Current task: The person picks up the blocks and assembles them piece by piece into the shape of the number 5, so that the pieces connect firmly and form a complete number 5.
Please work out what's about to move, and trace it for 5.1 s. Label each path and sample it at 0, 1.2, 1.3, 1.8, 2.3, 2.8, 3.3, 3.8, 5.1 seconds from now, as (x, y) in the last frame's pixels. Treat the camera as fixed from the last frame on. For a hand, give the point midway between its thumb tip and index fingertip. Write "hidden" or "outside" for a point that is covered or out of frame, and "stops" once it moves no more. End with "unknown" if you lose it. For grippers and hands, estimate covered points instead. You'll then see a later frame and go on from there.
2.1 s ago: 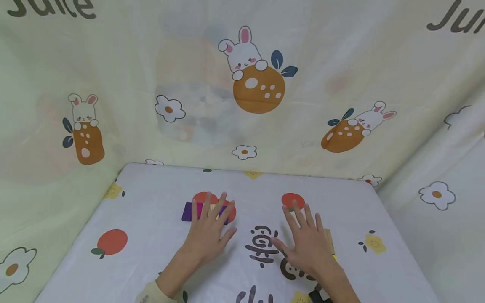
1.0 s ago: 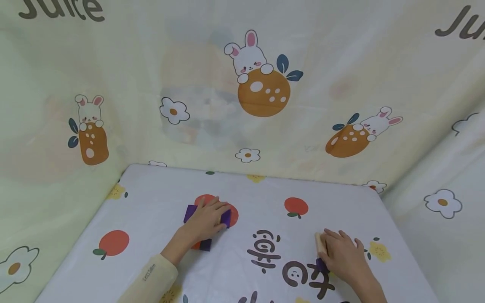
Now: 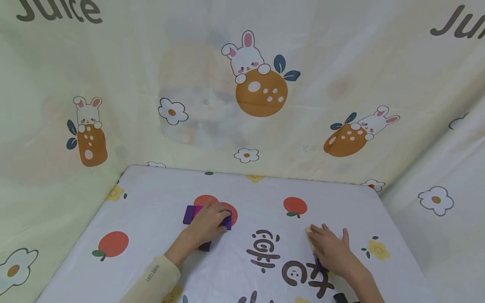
purple rectangular block: (227, 221) (233, 223) (235, 225) (244, 227) stops
plain wooden block: (311, 237) (295, 234) (293, 231) (268, 222) stops
left hand: (236, 219) (243, 223) (244, 224) (253, 225) (257, 227) (257, 226) (258, 224) (232, 206) (229, 216)
right hand: (314, 240) (301, 233) (299, 230) (274, 220) (269, 222) (269, 222) (269, 221) (304, 215) (322, 262)

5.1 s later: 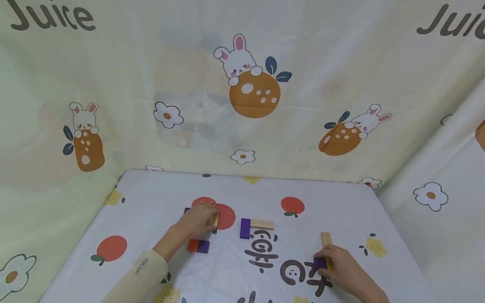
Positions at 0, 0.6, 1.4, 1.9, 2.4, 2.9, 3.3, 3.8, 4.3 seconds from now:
plain wooden block: (215, 220) (220, 221) (235, 252) (237, 254) (244, 251) stops
small purple square block: (320, 263) (313, 252) (289, 251) (290, 252) (289, 252) (289, 253) (288, 246) (280, 228) (278, 226)
left hand: (227, 217) (233, 221) (246, 250) (247, 255) (254, 252) (255, 247) (254, 225) (258, 234) unknown
right hand: (320, 261) (313, 251) (291, 250) (292, 251) (293, 251) (292, 251) (291, 243) (286, 226) (283, 225)

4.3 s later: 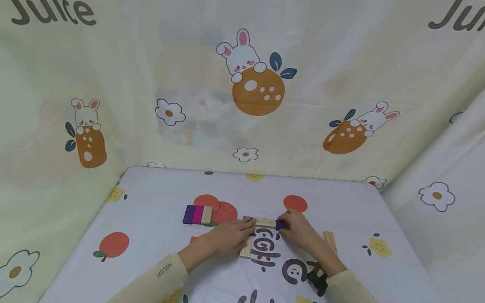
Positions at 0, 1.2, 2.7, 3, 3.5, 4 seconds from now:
plain wooden block: (330, 242) (328, 239) (268, 256) (267, 257) (262, 252) (260, 253)
right hand: (286, 224) (332, 234) (277, 254) (275, 254) (270, 248) (268, 252)

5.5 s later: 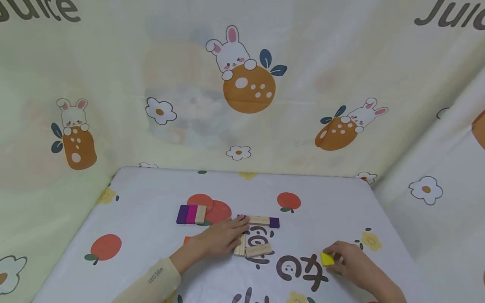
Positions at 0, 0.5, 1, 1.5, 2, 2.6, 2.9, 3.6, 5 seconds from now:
small yellow square block: (327, 259) (323, 253) (292, 247) (282, 250) (278, 248) stops
right hand: (329, 257) (324, 252) (295, 247) (286, 251) (281, 248) (280, 250) (280, 250) (280, 241) (270, 231)

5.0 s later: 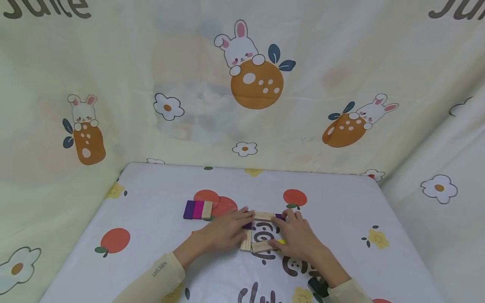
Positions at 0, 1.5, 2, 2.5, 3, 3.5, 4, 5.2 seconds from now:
plain wooden block: (207, 210) (225, 259) (229, 277) (231, 275) (232, 273) (251, 270) (269, 273) (281, 270)
left hand: (256, 222) (236, 254) (243, 273) (240, 274) (239, 278) (256, 277) (271, 281) (281, 272)

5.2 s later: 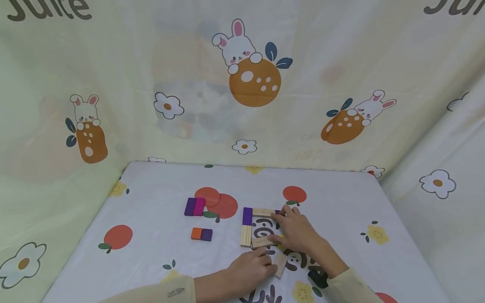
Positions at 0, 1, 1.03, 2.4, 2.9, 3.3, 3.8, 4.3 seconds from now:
magenta rectangular block: (199, 206) (199, 206) (199, 206) (199, 207) (199, 207) (205, 209) (219, 242) (220, 243)
left hand: (281, 267) (285, 262) (285, 262) (213, 205) (212, 206) (218, 207) (230, 238) (232, 240)

